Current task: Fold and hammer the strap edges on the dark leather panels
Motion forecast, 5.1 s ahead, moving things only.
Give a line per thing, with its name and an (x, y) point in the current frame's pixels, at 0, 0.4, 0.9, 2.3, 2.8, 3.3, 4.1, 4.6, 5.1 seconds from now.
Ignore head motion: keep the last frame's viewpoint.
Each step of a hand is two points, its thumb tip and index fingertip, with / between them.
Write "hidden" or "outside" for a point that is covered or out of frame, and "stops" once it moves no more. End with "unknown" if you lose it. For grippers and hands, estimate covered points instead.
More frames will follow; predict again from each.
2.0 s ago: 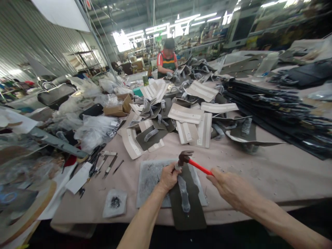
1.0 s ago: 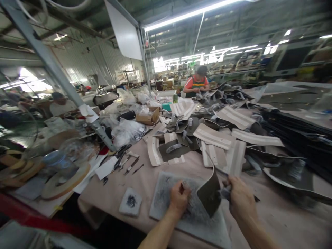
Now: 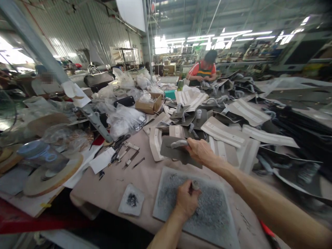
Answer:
red and black claw hammer: (268, 230) (268, 230) (268, 230) (319, 214) (260, 217) (267, 226) (267, 226) (259, 220) (282, 214)
metal punch tool: (194, 187) (179, 181) (203, 181) (209, 189) (209, 188) (195, 169) (202, 182) (205, 184) (207, 187)
dark leather panel with wrapped handle: (179, 150) (207, 218) (208, 223) (215, 227) (215, 227) (202, 221) (213, 227) (216, 233) (216, 233)
left hand: (199, 191)/(199, 191) (186, 182)/(185, 181) (211, 185)/(208, 183) (210, 192)/(213, 192) (210, 193)/(214, 192) (202, 170)/(198, 171) (209, 186)/(207, 184) (211, 189)/(209, 188) (210, 193)/(212, 192)
right hand: (186, 146)/(189, 146) (213, 208)/(210, 199) (226, 213)/(220, 200) (312, 228)/(306, 237) (259, 220)/(260, 222) (216, 225)/(214, 220) (210, 212)/(210, 207) (257, 226)/(261, 228) (266, 209)/(263, 220)

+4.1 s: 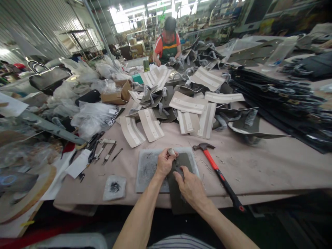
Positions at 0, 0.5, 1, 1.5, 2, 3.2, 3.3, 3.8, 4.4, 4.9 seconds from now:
red and black claw hammer: (215, 167) (214, 165) (214, 155) (247, 135) (217, 164) (198, 153) stops
metal punch tool: (171, 152) (173, 153) (175, 155) (177, 156) (177, 158) (168, 155) (167, 155) (168, 153) (158, 155) (172, 152)
dark leather panel with wrapped handle: (150, 125) (150, 125) (150, 125) (150, 125) (150, 125) (150, 125) (150, 125) (149, 121) (183, 179) (183, 180)
left hand: (176, 154)/(175, 153) (178, 155)/(177, 155) (178, 158)/(179, 157) (178, 161)/(181, 159) (179, 161)/(181, 159) unknown
right hand: (177, 172)/(179, 169) (214, 169)/(218, 170) (210, 155)/(210, 164) (227, 150)/(227, 158) (217, 166)/(220, 172) (142, 141)/(146, 134) (142, 137)/(148, 127) (152, 126)/(153, 125) (191, 180)/(194, 164) (177, 176)/(177, 164)

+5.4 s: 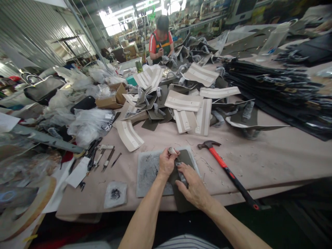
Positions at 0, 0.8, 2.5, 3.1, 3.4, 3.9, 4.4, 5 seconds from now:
red and black claw hammer: (222, 165) (222, 166) (222, 167) (222, 167) (215, 159) (217, 162) (211, 135) (213, 159)
metal punch tool: (172, 151) (176, 153) (157, 145) (171, 148) (173, 148) (176, 148) (178, 151) (178, 152)
dark leather panel with wrapped handle: (185, 181) (187, 181) (176, 178) (184, 179) stops
left hand: (177, 152)/(176, 151) (178, 156)/(180, 154) (163, 142)/(162, 144) (177, 149)/(176, 147) (178, 149)/(178, 149) (179, 152)/(180, 151) stops
right hand: (179, 181)/(177, 170) (220, 172)/(221, 173) (185, 173)/(183, 171) (179, 169)/(179, 166) (208, 160)/(211, 157) (213, 165)/(216, 168) (213, 143)/(221, 150) (216, 164)/(219, 169)

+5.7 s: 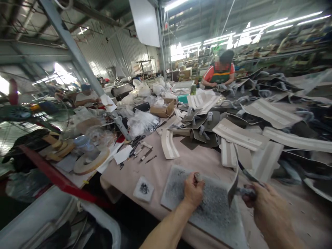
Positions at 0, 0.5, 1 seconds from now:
right hand: (241, 175)/(240, 175) (155, 164)/(158, 161) (171, 146)/(171, 144)

